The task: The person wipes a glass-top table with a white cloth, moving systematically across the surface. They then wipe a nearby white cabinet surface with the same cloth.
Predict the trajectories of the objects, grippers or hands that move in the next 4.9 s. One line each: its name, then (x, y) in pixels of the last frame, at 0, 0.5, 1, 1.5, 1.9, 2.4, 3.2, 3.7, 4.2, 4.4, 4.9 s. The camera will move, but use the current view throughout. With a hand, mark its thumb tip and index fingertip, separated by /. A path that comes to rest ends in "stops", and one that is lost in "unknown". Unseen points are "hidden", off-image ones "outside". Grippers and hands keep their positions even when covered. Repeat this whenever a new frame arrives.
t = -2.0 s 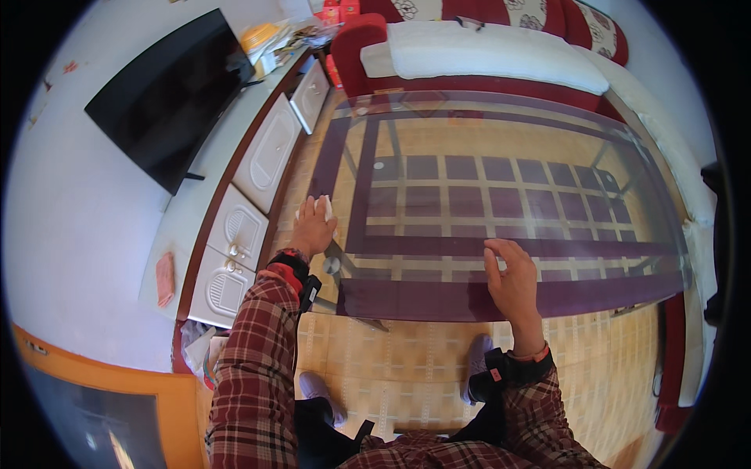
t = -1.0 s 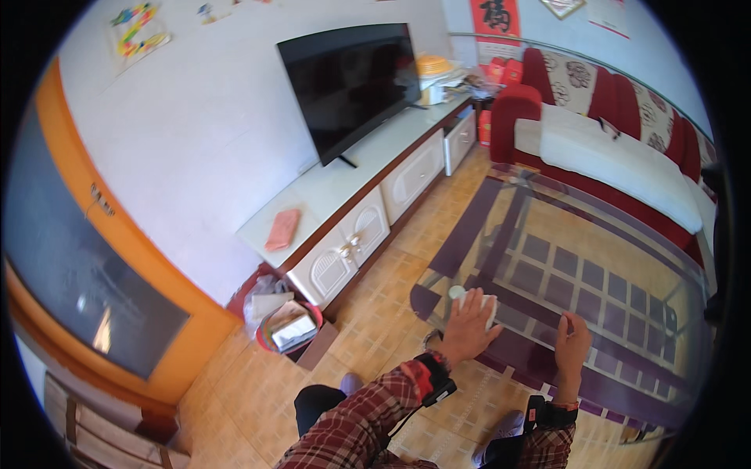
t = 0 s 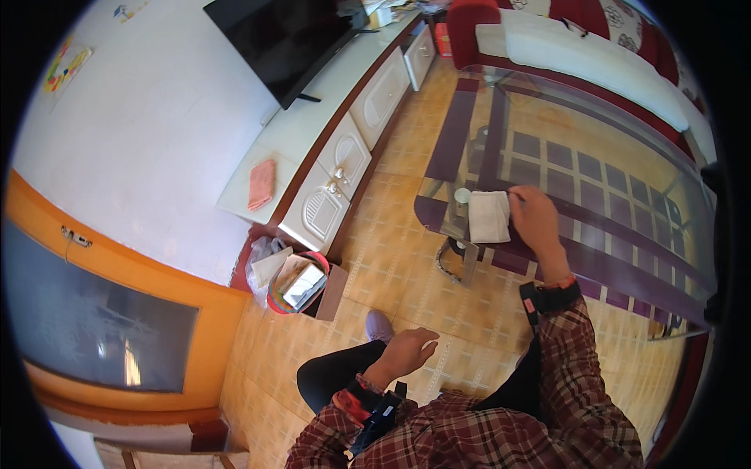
white cloth: (489, 217) (486, 215) (457, 191) (455, 121) (430, 192) (591, 236) (426, 189) (607, 251) (527, 222) (464, 208) (478, 172)
left hand: (434, 346)/(436, 337) (450, 346)/(453, 336) (460, 328)/(462, 315) (454, 322)/(455, 307) (462, 321)/(461, 307) (452, 321)/(452, 309) (449, 320)/(448, 307) (454, 320)/(452, 307) (461, 322)/(461, 308) (461, 323)/(459, 309) (458, 318)/(453, 306)
right hand: (514, 198)/(514, 192) (487, 232)/(490, 212) (449, 208)/(446, 179) (447, 132)/(447, 113) (428, 211)/(417, 185) (583, 248)/(588, 221) (415, 205)/(418, 180) (599, 257)/(607, 234) (518, 233)/(526, 207) (454, 224)/(457, 197) (475, 181)/(474, 164)

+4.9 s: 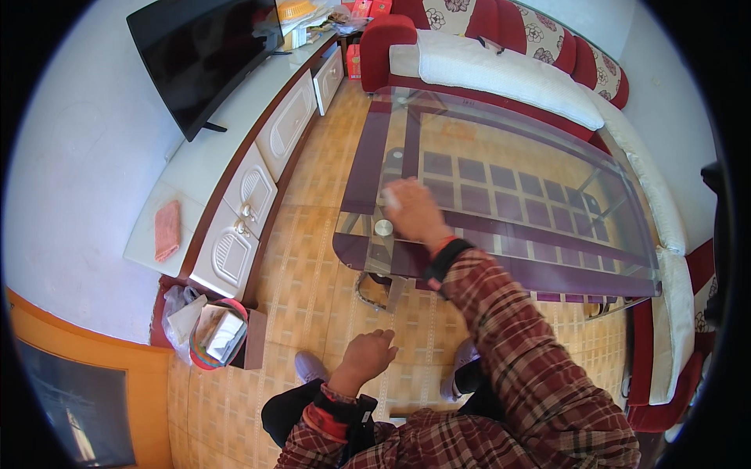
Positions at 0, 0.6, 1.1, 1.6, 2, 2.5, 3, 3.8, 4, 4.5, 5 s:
white cloth: (395, 199) (480, 249) (415, 304) (372, 324) (331, 281) (324, 286) (361, 247) (364, 191) (423, 230) (431, 269) (409, 250)
left hand: (395, 350)/(387, 339) (402, 354)/(397, 340) (393, 333)/(379, 314) (372, 314)/(379, 303) (330, 272)/(329, 266) (330, 277)/(328, 270) (366, 261)/(356, 244) (370, 199)/(361, 193) (425, 238)/(420, 227) (435, 257)/(426, 256) (399, 239)/(380, 230)
right hand: (392, 210)/(390, 192) (469, 261)/(480, 231) (420, 307)/(413, 285) (384, 314)/(370, 316) (396, 328)/(395, 332) (402, 331)/(397, 330) (400, 332)/(397, 329) (408, 330)/(405, 325) (410, 334)/(406, 328) (413, 360)/(411, 351) (417, 317)/(416, 312)

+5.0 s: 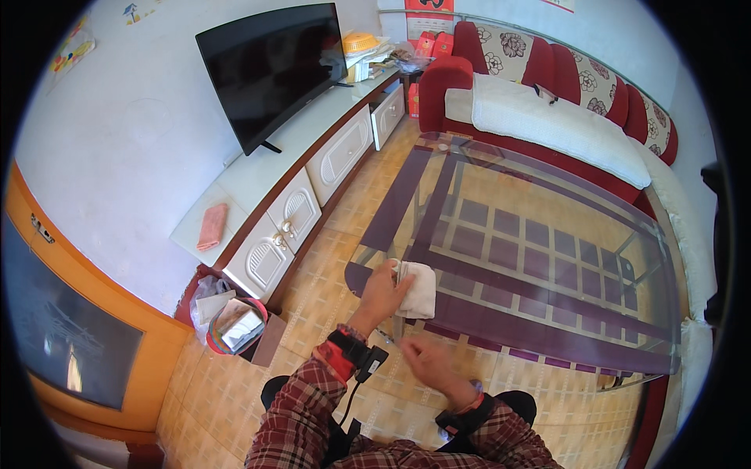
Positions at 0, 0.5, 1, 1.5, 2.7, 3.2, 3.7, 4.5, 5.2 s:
white cloth: (415, 290) (408, 284) (399, 217) (387, 211) (414, 253) (551, 298) (456, 279) (554, 327) (444, 260)
left hand: (407, 277)/(394, 266) (349, 307)/(346, 303) (327, 319)/(328, 317) (321, 324)/(320, 322) (333, 323)/(335, 325) (343, 321)/(344, 325) (343, 322)/(344, 325) (342, 319)/(342, 323) (356, 325)/(355, 329)
right hand: (403, 351)/(403, 346) (394, 309)/(397, 277) (388, 236)/(390, 211) (380, 226)/(382, 200) (412, 268)/(414, 251) (541, 308)/(554, 285) (445, 296)/(462, 269) (545, 339)/(560, 314) (437, 275)/(452, 250)

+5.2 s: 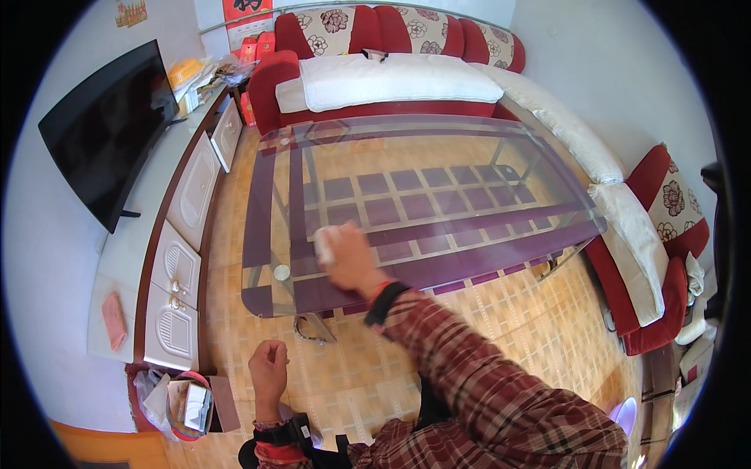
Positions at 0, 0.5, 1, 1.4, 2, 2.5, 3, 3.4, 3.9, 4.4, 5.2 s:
white cloth: (326, 245) (452, 217) (289, 282) (310, 211) (282, 256) (286, 257) (265, 183) (269, 184) (276, 150) (294, 179) (297, 197)
left hand: (281, 345)/(283, 348) (285, 346)/(284, 348) (289, 350)/(286, 350) (286, 369)/(283, 368) (256, 324)/(259, 325) (205, 372)/(210, 380) (218, 295)/(219, 304) (280, 195)/(270, 175) (285, 159)/(289, 141) (299, 197)/(312, 172) (293, 212)/(313, 193)
right hand: (327, 261)/(330, 232) (442, 230)/(447, 204) (294, 296)/(283, 266) (311, 222)/(302, 200) (291, 275)/(272, 246) (285, 271)/(281, 247) (261, 193)/(264, 175) (329, 203)/(343, 181) (342, 207)/(359, 184) stops

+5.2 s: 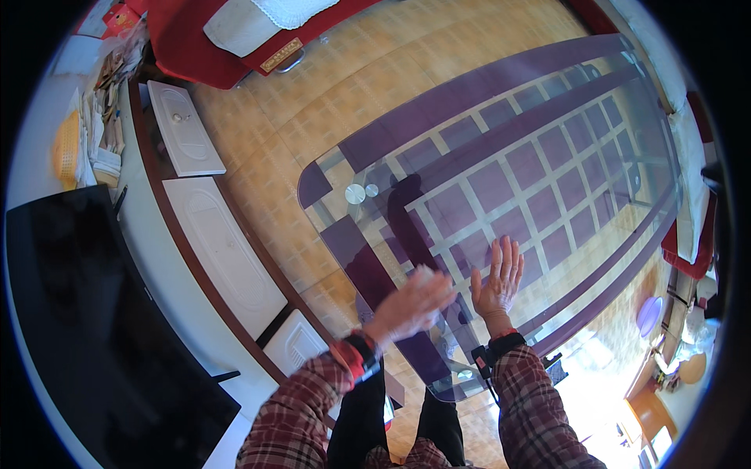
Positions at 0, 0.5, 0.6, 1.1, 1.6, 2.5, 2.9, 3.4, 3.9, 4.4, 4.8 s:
white cloth: (426, 281) (374, 142) (397, 187) (393, 154) (442, 140) (394, 314) (322, 193) (432, 250) (332, 161) (445, 359) (445, 373)
left hand: (434, 308)/(452, 282) (397, 162)/(387, 126) (417, 212)/(412, 175) (410, 176)/(410, 138) (454, 161)/(453, 121) (415, 320)/(402, 293) (346, 200)/(320, 172) (452, 276)/(459, 240) (360, 176)/(340, 143) (456, 376)/(458, 344) (446, 392)/(461, 375)
right hand: (475, 269)/(495, 241) (472, 272)/(493, 242) (471, 271)/(492, 241) (470, 273)/(491, 243) (472, 274)/(492, 243) (474, 270)/(493, 241) (474, 271)/(493, 241) (472, 271)/(492, 241) (471, 271)/(492, 241) (467, 263)/(487, 235) (525, 346)/(536, 327)

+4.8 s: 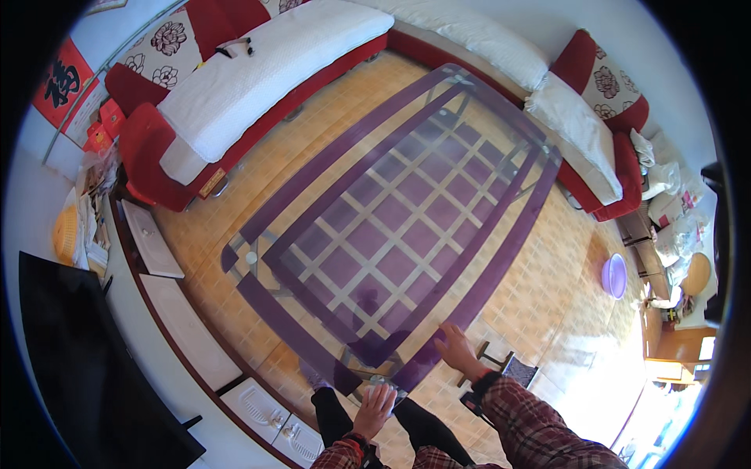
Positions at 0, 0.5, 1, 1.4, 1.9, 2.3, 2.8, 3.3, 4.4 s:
white cloth: (379, 395) (372, 428) (281, 431) (309, 432) (426, 401) (421, 421) outside outside outside
left hand: (389, 414)/(393, 392) (369, 436)/(372, 420) (290, 438)/(277, 426) (318, 438)/(302, 427) (431, 404)/(409, 392) (420, 423)/(406, 415) outside outside outside
right hand: (435, 343)/(440, 325) (465, 423)/(469, 418) (464, 416)/(467, 408) (504, 405)/(504, 403) (560, 357)/(558, 356) (553, 374)/(553, 375) (495, 371)/(493, 361) outside outside

